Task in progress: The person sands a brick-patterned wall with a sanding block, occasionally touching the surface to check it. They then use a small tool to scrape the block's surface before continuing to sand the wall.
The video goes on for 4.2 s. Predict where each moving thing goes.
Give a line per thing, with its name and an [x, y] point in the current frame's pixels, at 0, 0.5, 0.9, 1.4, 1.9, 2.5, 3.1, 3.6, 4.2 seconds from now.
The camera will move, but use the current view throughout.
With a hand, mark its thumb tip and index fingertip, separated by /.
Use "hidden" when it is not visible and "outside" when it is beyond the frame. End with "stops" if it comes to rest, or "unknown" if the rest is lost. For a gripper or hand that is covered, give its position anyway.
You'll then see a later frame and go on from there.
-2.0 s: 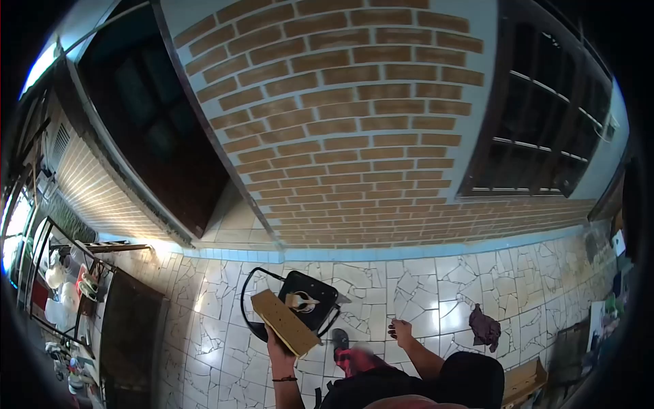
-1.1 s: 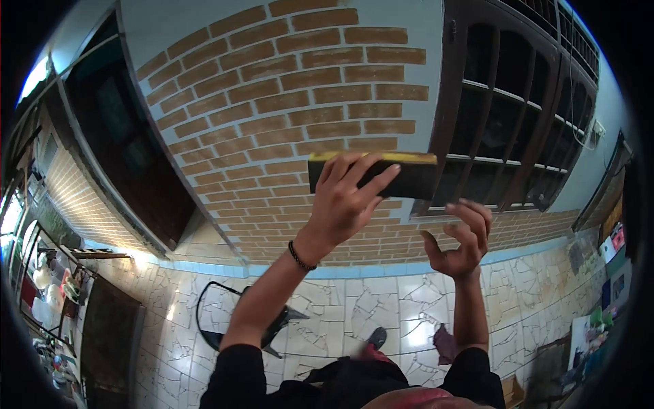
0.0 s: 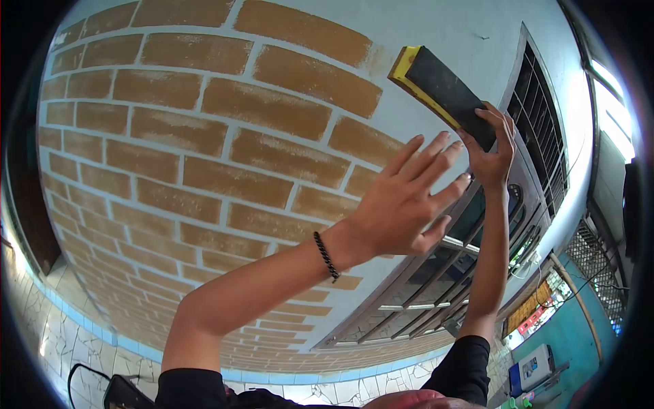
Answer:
yellow sponge block with black backing: [445, 96] [428, 88] [426, 87] [426, 86] [425, 85] [422, 86] [423, 87] [433, 88] [430, 95]
left hand: [442, 215]/[465, 182] [426, 161]/[436, 119] [424, 157]/[430, 115] [422, 155]/[426, 116] [418, 154]/[423, 117] [413, 154]/[422, 119] [403, 151]/[415, 114] [391, 95]/[417, 89] [396, 82]/[417, 87]
right hand: [463, 131]/[479, 111] [452, 121]/[464, 101] [451, 118]/[461, 100] [449, 118]/[461, 99] [448, 118]/[459, 99] stops

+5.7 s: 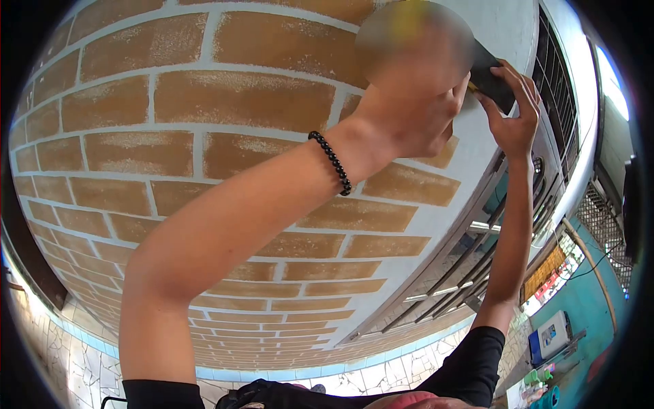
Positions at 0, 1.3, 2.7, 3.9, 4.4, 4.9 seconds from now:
yellow sponge block with black backing: [465, 59] [470, 63] [475, 81] hidden [477, 86] [480, 87]
left hand: [443, 103]/[451, 55] [445, 112]/[460, 54] [435, 109]/[468, 59] [452, 116]/[482, 63] unknown
right hand: [480, 92]/[494, 68] [480, 112]/[491, 87] [470, 114]/[501, 86] [461, 111]/[499, 77] [463, 109]/[496, 76] unknown

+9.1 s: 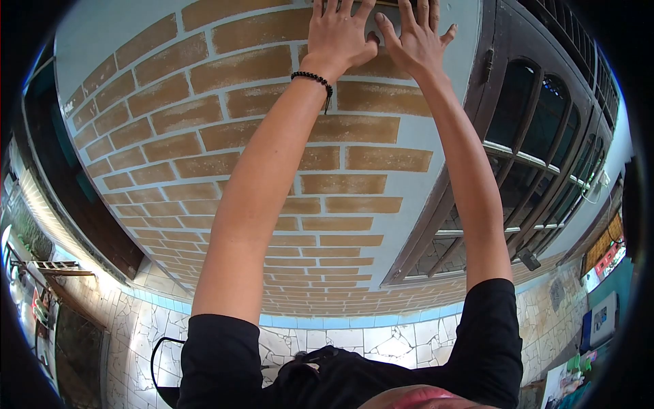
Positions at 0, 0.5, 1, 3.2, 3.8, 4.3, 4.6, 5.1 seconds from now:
yellow sponge block with black backing: [384, 3] [383, 3] [383, 3] hidden [462, 4] outside outside outside

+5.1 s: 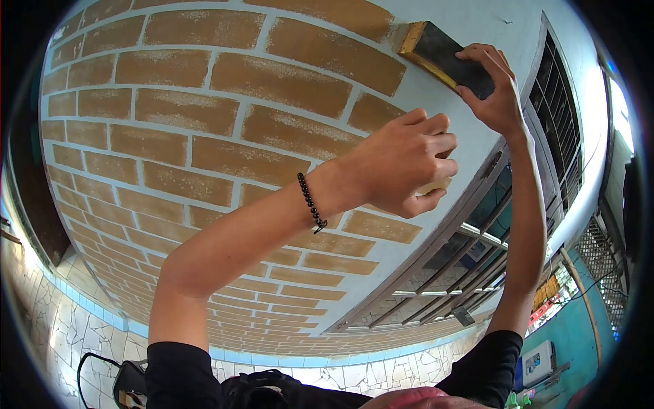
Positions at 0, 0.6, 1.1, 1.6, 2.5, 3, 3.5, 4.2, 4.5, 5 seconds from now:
yellow sponge block with black backing: [447, 59] [445, 61] [458, 81] [463, 90] [467, 81] [470, 84] [466, 85] [461, 96] stops
left hand: [436, 191]/[435, 174] [433, 176]/[437, 154] [433, 64]/[451, 50] [434, 61]/[445, 54] [431, 108]/[467, 78] [427, 105]/[460, 73] [442, 108]/[464, 76] [441, 105]/[463, 74] [442, 106]/[463, 73] [436, 110]/[462, 73]
right hand: [465, 83]/[461, 56] [464, 84]/[460, 56] [467, 90]/[467, 62] [477, 105]/[486, 82] [454, 110]/[489, 95] [454, 106]/[487, 90] [448, 104]/[482, 85] unknown

